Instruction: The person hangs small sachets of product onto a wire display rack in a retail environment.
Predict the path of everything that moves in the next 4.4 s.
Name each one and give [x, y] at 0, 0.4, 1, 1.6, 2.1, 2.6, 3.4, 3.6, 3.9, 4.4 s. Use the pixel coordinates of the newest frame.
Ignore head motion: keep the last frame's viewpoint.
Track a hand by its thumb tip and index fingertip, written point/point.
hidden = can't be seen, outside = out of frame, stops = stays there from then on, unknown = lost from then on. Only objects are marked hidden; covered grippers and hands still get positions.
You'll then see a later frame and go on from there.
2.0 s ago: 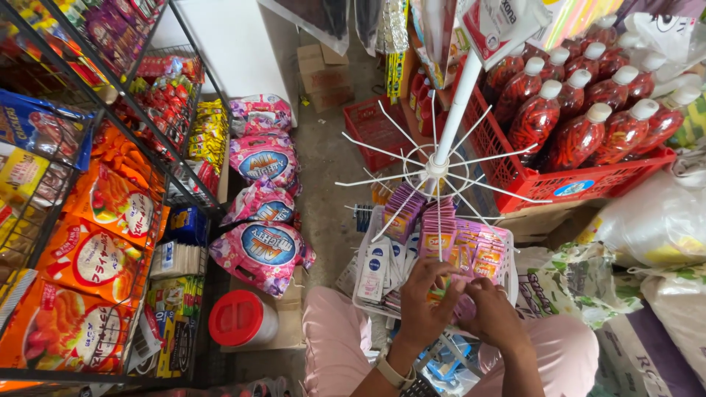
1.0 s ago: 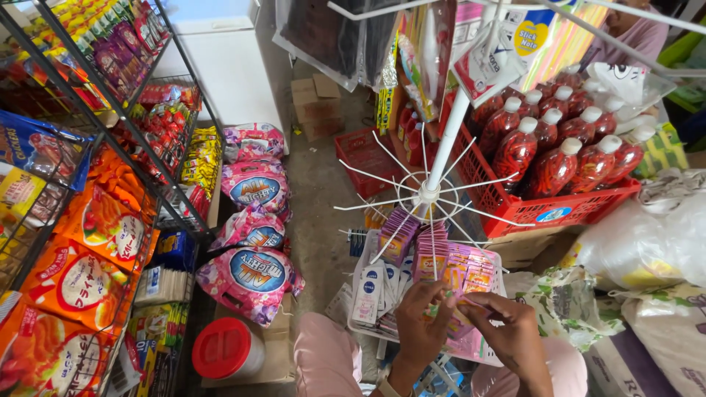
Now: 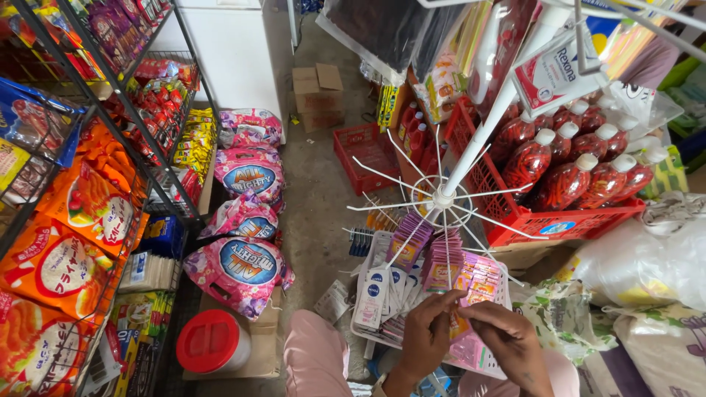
pink and orange sachet: [459, 321] [442, 341] [455, 316] [449, 306] [458, 326] [461, 318] [459, 311] [457, 297] [454, 278] [455, 269]
left hand: [444, 310]/[462, 289] [443, 311]/[463, 288] [447, 301]/[449, 293] [453, 306]/[447, 293] [469, 339]/[458, 309] [459, 314]/[453, 312] [453, 296]/[453, 297] [448, 277]/[443, 277] [446, 270]/[443, 268] [444, 293]/[434, 284]
right hand: [476, 328]/[464, 309] [454, 323]/[456, 313] [464, 303]/[463, 297] [459, 305]/[457, 294] [458, 319]/[458, 298] [466, 300]/[469, 292] [456, 297]/[459, 287] [457, 292]/[466, 281] [452, 294]/[454, 263] [468, 295]/[468, 265]

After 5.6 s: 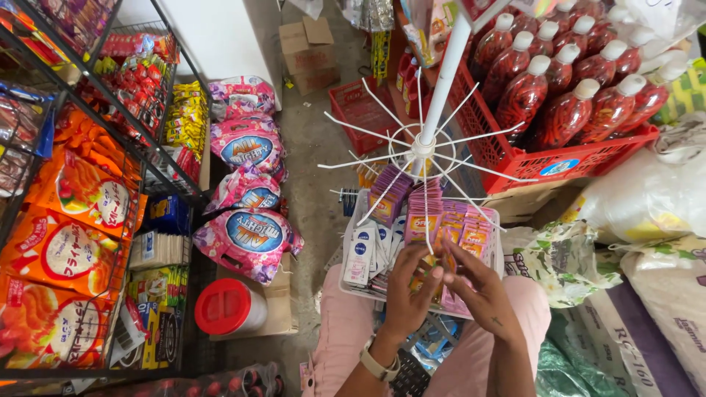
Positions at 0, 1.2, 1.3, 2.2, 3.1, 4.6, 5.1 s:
pink and orange sachet: [445, 262] [420, 268] [420, 266] [421, 272] [417, 254] [418, 236] [418, 236]
left hand: [439, 271]/[430, 248] [416, 256]/[413, 258] [413, 249]/[411, 252] [414, 256]/[414, 253] [411, 244]/[410, 241] [415, 271]/[413, 264] [438, 279]/[424, 257]
right hand: [447, 274]/[448, 241] [426, 259]/[428, 251] [424, 256]/[428, 244] [427, 268]/[429, 248] [427, 251]/[427, 240] [432, 306]/[434, 266] [457, 291]/[455, 265]

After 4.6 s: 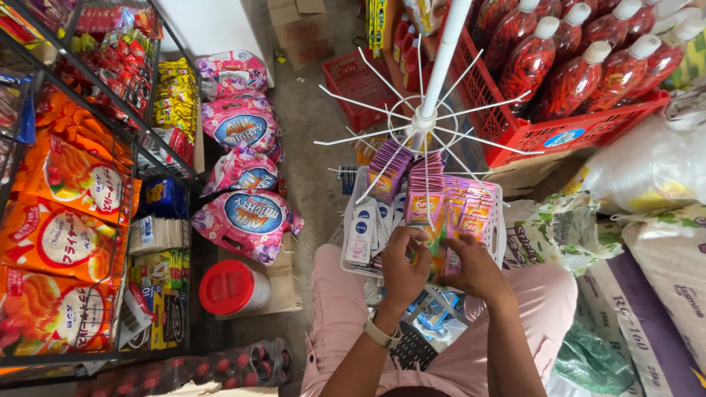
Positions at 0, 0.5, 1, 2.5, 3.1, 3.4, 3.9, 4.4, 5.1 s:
pink and orange sachet: [445, 254] [457, 256] [453, 254] [426, 216] [421, 212] [421, 212] [421, 212] [421, 212] hidden
pink and orange sachet: hidden hidden hidden hidden hidden [449, 240] [465, 246] [432, 249] [428, 231]
left hand: [425, 245]/[423, 238] [449, 253]/[435, 231] [425, 262]/[422, 257] [418, 206]/[409, 203] [426, 236]/[415, 231] [418, 237]/[408, 233] [415, 237]/[407, 238] [423, 235]/[419, 234] [418, 219]/[415, 218]
right hand: [440, 280]/[441, 239] [467, 264]/[465, 238] [481, 262]/[481, 247] [446, 214]/[446, 204] [449, 233]/[450, 209] [447, 231]/[447, 219] [482, 244]/[482, 241] [447, 240]/[444, 234] [441, 225]/[442, 219]

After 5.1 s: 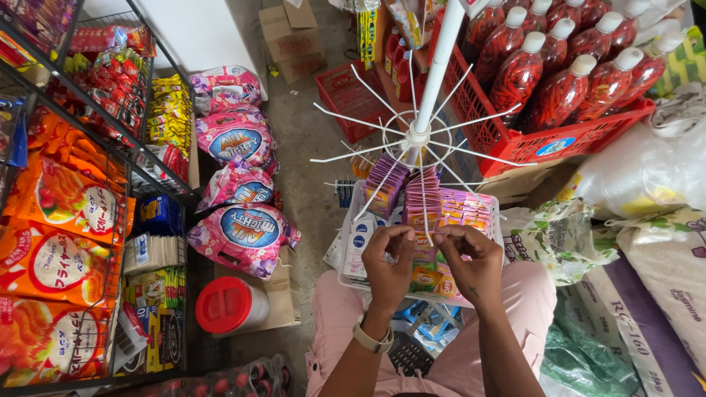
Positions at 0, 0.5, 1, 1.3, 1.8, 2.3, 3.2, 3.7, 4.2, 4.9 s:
pink and orange sachet: [425, 245] [424, 227] [424, 226] [424, 226] [424, 226] [424, 226] [424, 226] hidden hidden hidden
pink and orange sachet: hidden hidden hidden [458, 249] [448, 239] [460, 241] [436, 270] [436, 260] [427, 238] [423, 232]
left hand: [414, 234]/[411, 232] [416, 221]/[409, 218] [418, 243]/[410, 243] [431, 249]/[423, 249] [451, 260]/[447, 257] [449, 263]/[444, 260] [430, 251]/[428, 250] [434, 244]/[431, 245] [422, 233]/[416, 231] [414, 241]/[405, 242]
right hand: [438, 239]/[438, 233] [436, 221]/[441, 218] [465, 230]/[470, 227] [459, 247]/[457, 232] [446, 244]/[446, 233] [475, 243]/[472, 241] [440, 255]/[441, 251] [444, 248]/[440, 245] [434, 237]/[437, 231] [460, 240]/[466, 233]

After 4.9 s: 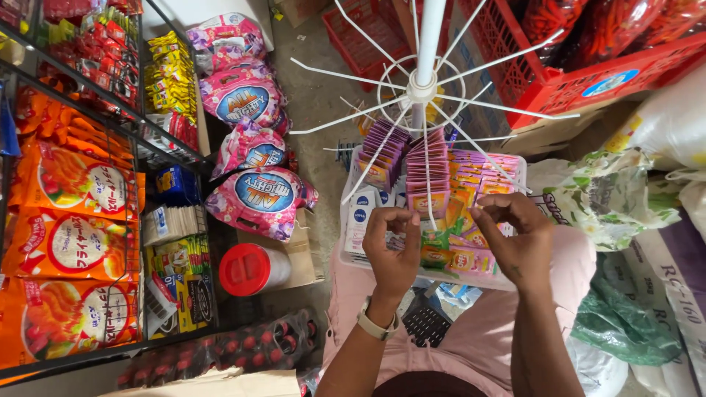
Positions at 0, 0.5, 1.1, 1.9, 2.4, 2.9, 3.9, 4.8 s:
pink and orange sachet: hidden [456, 259] [474, 243] [434, 231] [433, 208] [433, 208] [433, 208] hidden
pink and orange sachet: hidden hidden hidden hidden hidden [484, 240] [472, 256] [438, 203]
left hand: [418, 216]/[408, 217] [439, 243]/[434, 239] [457, 255]/[445, 237] [427, 220]/[422, 219] [422, 210]/[409, 209] [474, 251]/[468, 247] [467, 259]/[466, 246] [427, 199]/[424, 189]
right hand: [476, 211]/[484, 203] [468, 255]/[464, 247] [491, 244]/[489, 233] [450, 218]/[447, 207] [466, 203]/[475, 193] [493, 229]/[486, 217] [479, 257]/[481, 243] [455, 207]/[450, 194]

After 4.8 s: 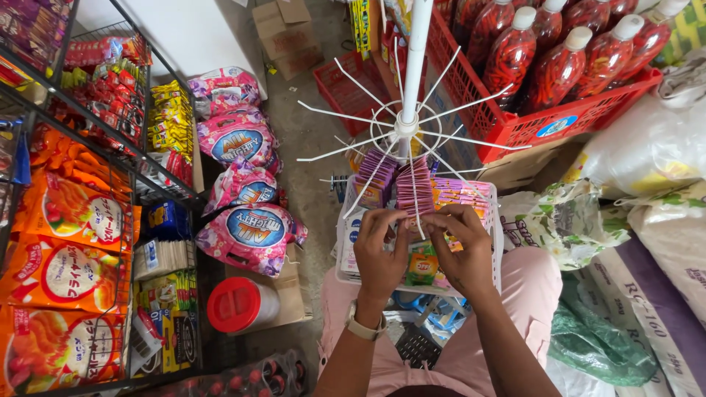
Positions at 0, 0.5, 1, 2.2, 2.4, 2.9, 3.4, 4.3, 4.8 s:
pink and orange sachet: hidden [452, 261] [453, 266] [416, 236] [411, 234] [411, 234] [378, 226] [366, 233] [382, 232]
pink and orange sachet: hidden hidden hidden hidden hidden hidden hidden [460, 250] [403, 266]
left hand: [407, 221]/[404, 212] [431, 270]/[426, 262] [448, 273]/[442, 256] [403, 234]/[401, 229] [417, 254]/[409, 249] [414, 249]/[415, 238] [375, 239]/[378, 230] [370, 250]/[366, 236] [389, 260]/[386, 251]
right hand: [432, 228]/[426, 216] [454, 251]/[448, 238] [459, 265]/[461, 259] [433, 232]/[438, 217] [444, 241]/[453, 225] [479, 231]/[496, 209] [460, 242]/[461, 226] [467, 259]/[460, 250] [421, 259]/[416, 249]

